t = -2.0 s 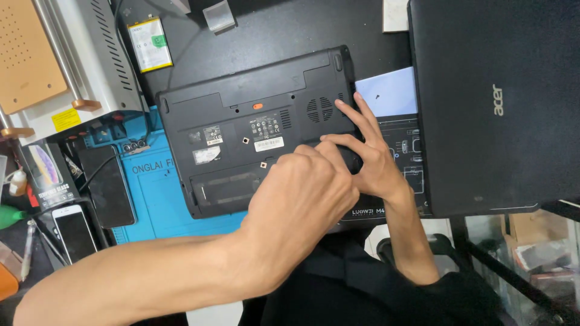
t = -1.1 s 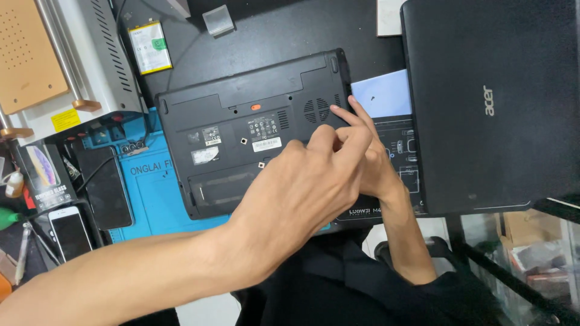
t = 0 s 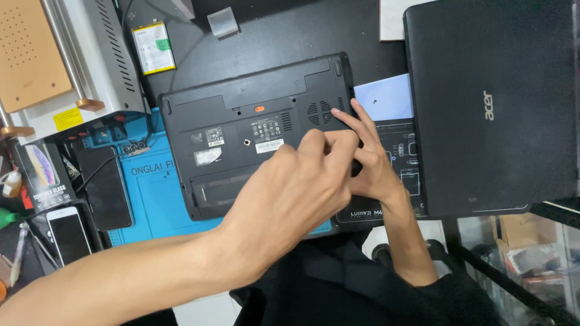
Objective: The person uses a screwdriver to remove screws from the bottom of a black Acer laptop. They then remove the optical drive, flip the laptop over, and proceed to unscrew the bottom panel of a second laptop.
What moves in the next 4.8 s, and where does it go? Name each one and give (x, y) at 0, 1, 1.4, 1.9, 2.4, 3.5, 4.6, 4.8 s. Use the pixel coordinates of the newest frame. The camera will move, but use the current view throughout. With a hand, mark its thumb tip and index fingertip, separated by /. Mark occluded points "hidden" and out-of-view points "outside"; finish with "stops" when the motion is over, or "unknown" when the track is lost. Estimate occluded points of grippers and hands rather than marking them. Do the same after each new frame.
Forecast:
black-handled screwdriver: (353, 165) (280, 160) (249, 164) (228, 171) (152, 167) (131, 207) hidden hidden
left hand: (303, 174)/(304, 165) (258, 177)/(253, 168) (236, 175)/(217, 175) (216, 182)/(202, 180) (144, 185)/(140, 189) (120, 225)/(112, 216) (139, 218)/(139, 204) (139, 220)/(140, 204)
right hand: (329, 175)/(328, 146) (325, 163)/(323, 152) (319, 151)/(309, 144) (284, 175)/(272, 144) (264, 171)/(249, 135) (223, 210)/(204, 177) (224, 211)/(202, 180) (227, 219)/(201, 180)

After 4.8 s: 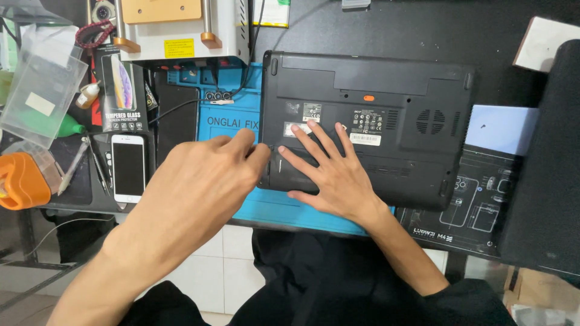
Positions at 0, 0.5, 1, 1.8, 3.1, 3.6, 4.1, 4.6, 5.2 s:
black-handled screwdriver: hidden hidden (266, 158) (234, 162) (235, 188) (201, 172) (225, 174) hidden hidden
left hand: (234, 177)/(241, 161) (227, 184)/(251, 153) (224, 185)/(233, 166) (232, 173)/(208, 176) (222, 194)/(214, 190) (191, 185)/(181, 178) (209, 201)/(213, 185) (236, 187)/(237, 173) (222, 187)/(226, 175)
right hand: (289, 197)/(281, 150) (289, 197)/(280, 149) (288, 196)/(280, 148) (289, 196)/(285, 150) (280, 181)/(279, 171) (274, 182)/(269, 144) (273, 185)/(267, 140) stops

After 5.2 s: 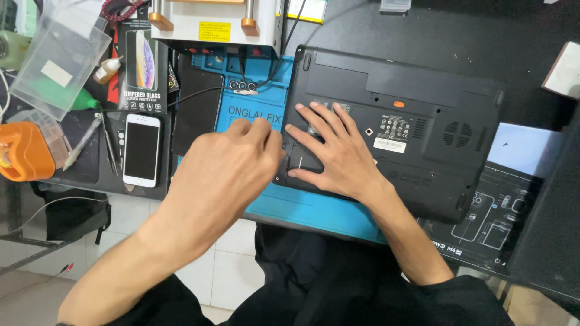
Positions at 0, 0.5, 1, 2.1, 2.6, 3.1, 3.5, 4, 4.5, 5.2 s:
black-handled screwdriver: hidden hidden hidden (270, 144) (266, 146) (256, 150) (262, 161) (260, 160) (236, 182) (243, 186)
left hand: (245, 168)/(252, 156) (251, 167)/(255, 155) (247, 169)/(250, 160) (240, 175)/(257, 155) (248, 173)/(260, 153) (235, 172)/(232, 165) (257, 176)/(234, 175) (250, 176)/(236, 172) (209, 210)/(218, 194) (223, 211)/(235, 195)
right hand: (291, 174)/(290, 127) (290, 174)/(289, 126) (290, 174)/(290, 126) (290, 173)/(292, 125) (290, 173)/(290, 126) (293, 169)/(292, 127) (300, 158)/(299, 148) (298, 159)/(291, 145) (290, 181)/(282, 146) (288, 186)/(280, 147)

